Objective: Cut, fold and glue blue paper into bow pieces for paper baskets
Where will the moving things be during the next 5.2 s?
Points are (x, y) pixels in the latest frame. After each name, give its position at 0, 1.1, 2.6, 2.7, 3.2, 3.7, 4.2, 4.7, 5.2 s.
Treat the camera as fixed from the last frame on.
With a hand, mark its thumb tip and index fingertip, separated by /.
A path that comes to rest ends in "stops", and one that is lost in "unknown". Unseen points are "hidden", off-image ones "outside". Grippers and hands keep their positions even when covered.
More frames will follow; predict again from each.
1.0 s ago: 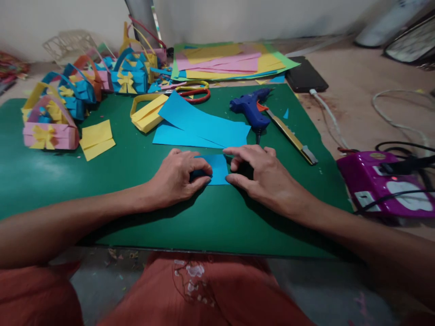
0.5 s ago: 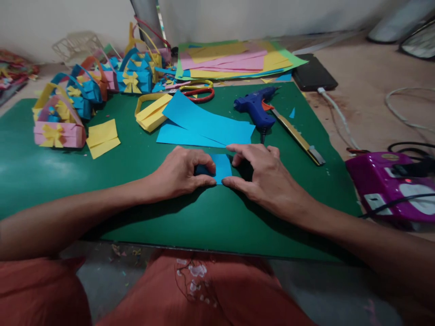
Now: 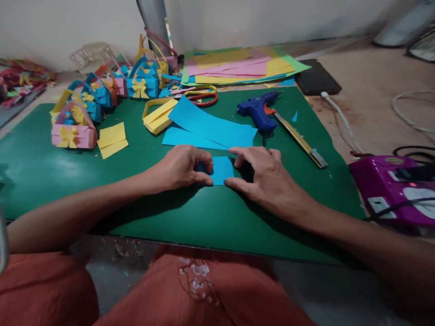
yellow utility knife: (301, 140) (301, 140) (301, 140) (301, 140) (297, 130) (330, 135) (274, 153) (272, 163) (271, 168)
left hand: (214, 182)/(208, 175) (217, 199)/(220, 185) (214, 180)/(217, 157) (221, 183)/(224, 159) (223, 183)/(225, 160) (219, 181)/(223, 160) (219, 180)/(226, 160) (216, 180)/(226, 149) (214, 179)/(227, 145)
right hand: (226, 178)/(225, 154) (236, 182)/(225, 181) (288, 206)/(294, 191) (286, 205)/(288, 191) (309, 140)/(301, 129) (340, 144)/(331, 143) (283, 154)/(266, 151) (289, 162)/(273, 163) (288, 166)/(272, 166)

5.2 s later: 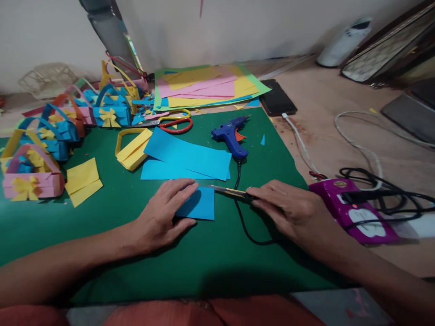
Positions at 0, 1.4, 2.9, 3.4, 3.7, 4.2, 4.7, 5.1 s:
folded blue paper piece: (198, 204) (198, 201) (179, 204) (181, 204) (183, 204) (182, 207) stops
yellow utility knife: (245, 196) (237, 200) (235, 201) (228, 206) (227, 205) (226, 213) (227, 215) (223, 216)
left hand: (193, 217)/(201, 184) (185, 194)/(194, 190) (172, 194)/(171, 183) (173, 177)/(175, 176) (181, 199)/(182, 185) (179, 190)/(188, 186) (180, 194)/(182, 194) (181, 191)/(177, 195)
right hand: (257, 199)/(245, 195) (250, 200)/(238, 196) (247, 203)/(236, 199) (239, 207)/(228, 203) (239, 206)/(228, 203) (239, 213)/(229, 212) (244, 213)/(230, 212) (240, 214)/(225, 210)

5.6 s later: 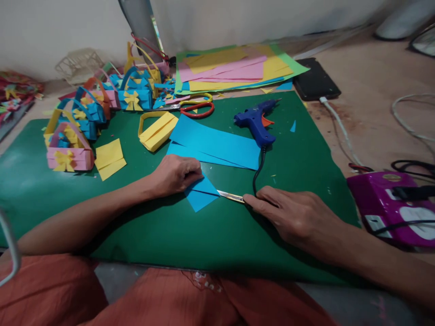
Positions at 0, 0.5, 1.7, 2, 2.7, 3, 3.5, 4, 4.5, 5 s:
yellow utility knife: (245, 200) (245, 203) (236, 200) (234, 200) (230, 202) (224, 200) (217, 198) (212, 200) (204, 218) (246, 185)
left hand: (200, 175)/(196, 178) (200, 174)/(198, 177) (200, 173)/(197, 176) (199, 173)/(197, 176) (200, 173)/(197, 175) (200, 173)/(197, 175) (199, 172)/(196, 173) (199, 172)/(196, 173) (198, 171)/(197, 172) (195, 188)/(207, 173)
right hand: (269, 205)/(246, 199) (267, 205)/(245, 200) (252, 205)/(236, 202) (250, 206)/(235, 204) (243, 205)/(226, 202) (237, 204)/(223, 201) (227, 201)/(223, 204) (219, 199)/(216, 203) (213, 222)/(213, 227) (250, 188)/(241, 172)

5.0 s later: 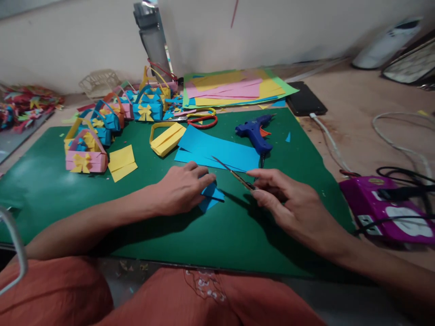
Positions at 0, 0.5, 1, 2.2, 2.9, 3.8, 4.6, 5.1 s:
folded blue paper piece: (211, 197) (204, 191) (206, 192) (249, 195) (249, 183) (230, 165) (226, 185) (232, 187)
yellow utility knife: (249, 186) (250, 180) (252, 176) (277, 190) (283, 186) (275, 196) (285, 197) (285, 198)
blue paper triangle: hidden (187, 173) (170, 169) stops
left hand: (201, 190)/(212, 177) (185, 164)/(192, 165) (195, 190)/(198, 181) (227, 177)/(222, 177) (242, 182)/(227, 180) (223, 159)/(209, 168) (222, 173)/(221, 180) (229, 180)/(226, 189)
right hand: (253, 188)/(244, 175) (251, 178)/(246, 171) (239, 183)/(235, 171) (254, 181)/(247, 166) (260, 176)/(266, 182) (253, 181)/(249, 175) (257, 182)/(256, 182) (252, 190)/(255, 182)

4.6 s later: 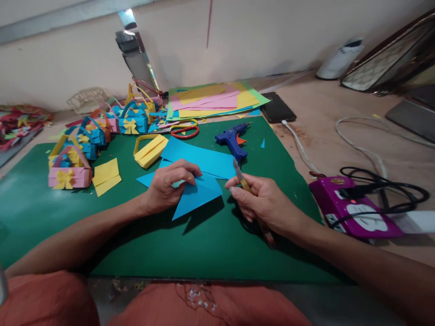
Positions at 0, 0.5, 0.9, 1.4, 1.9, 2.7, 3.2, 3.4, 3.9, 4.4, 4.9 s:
yellow utility knife: (252, 200) (252, 201) (251, 205) (247, 199) (237, 196) (220, 194) (219, 192) (220, 191) (220, 190) (219, 190) (227, 185)
left hand: (195, 180)/(194, 188) (200, 187)/(198, 195) (196, 190)/(199, 190) (193, 205)/(194, 208) (194, 201)/(185, 207) (188, 207)/(187, 191) (194, 222)/(190, 212) (196, 225)/(193, 208) (198, 226)/(196, 206) (198, 225)/(197, 207) (199, 232)/(204, 205)
right hand: (226, 187)/(228, 187) (223, 195)/(228, 187) (225, 192)/(225, 191) (224, 193)/(224, 194) (224, 195)/(225, 200) (209, 196)/(208, 192) (209, 194)/(206, 190) (209, 195)/(207, 190) (209, 193)/(206, 188) (208, 192)/(205, 189) (217, 188)/(215, 190)

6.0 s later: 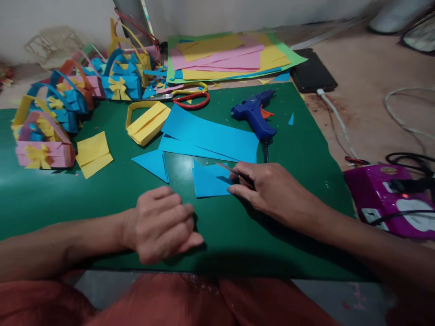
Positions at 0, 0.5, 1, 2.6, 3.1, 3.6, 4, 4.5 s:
yellow utility knife: (247, 180) (245, 181) (246, 180) (269, 188) (269, 196) (268, 200) (258, 199) (248, 201)
left hand: (203, 230)/(193, 221) (213, 242)/(209, 209) (218, 247)/(215, 199) (210, 228)/(216, 196) (201, 187)/(214, 189) (206, 180)/(212, 187) stops
right hand: (229, 186)/(233, 185) (231, 186)/(235, 185) (228, 183)/(236, 187) (283, 193)/(269, 190) (283, 201)/(264, 195) (291, 205)/(266, 203) (285, 206)/(259, 206) (272, 204)/(249, 203)

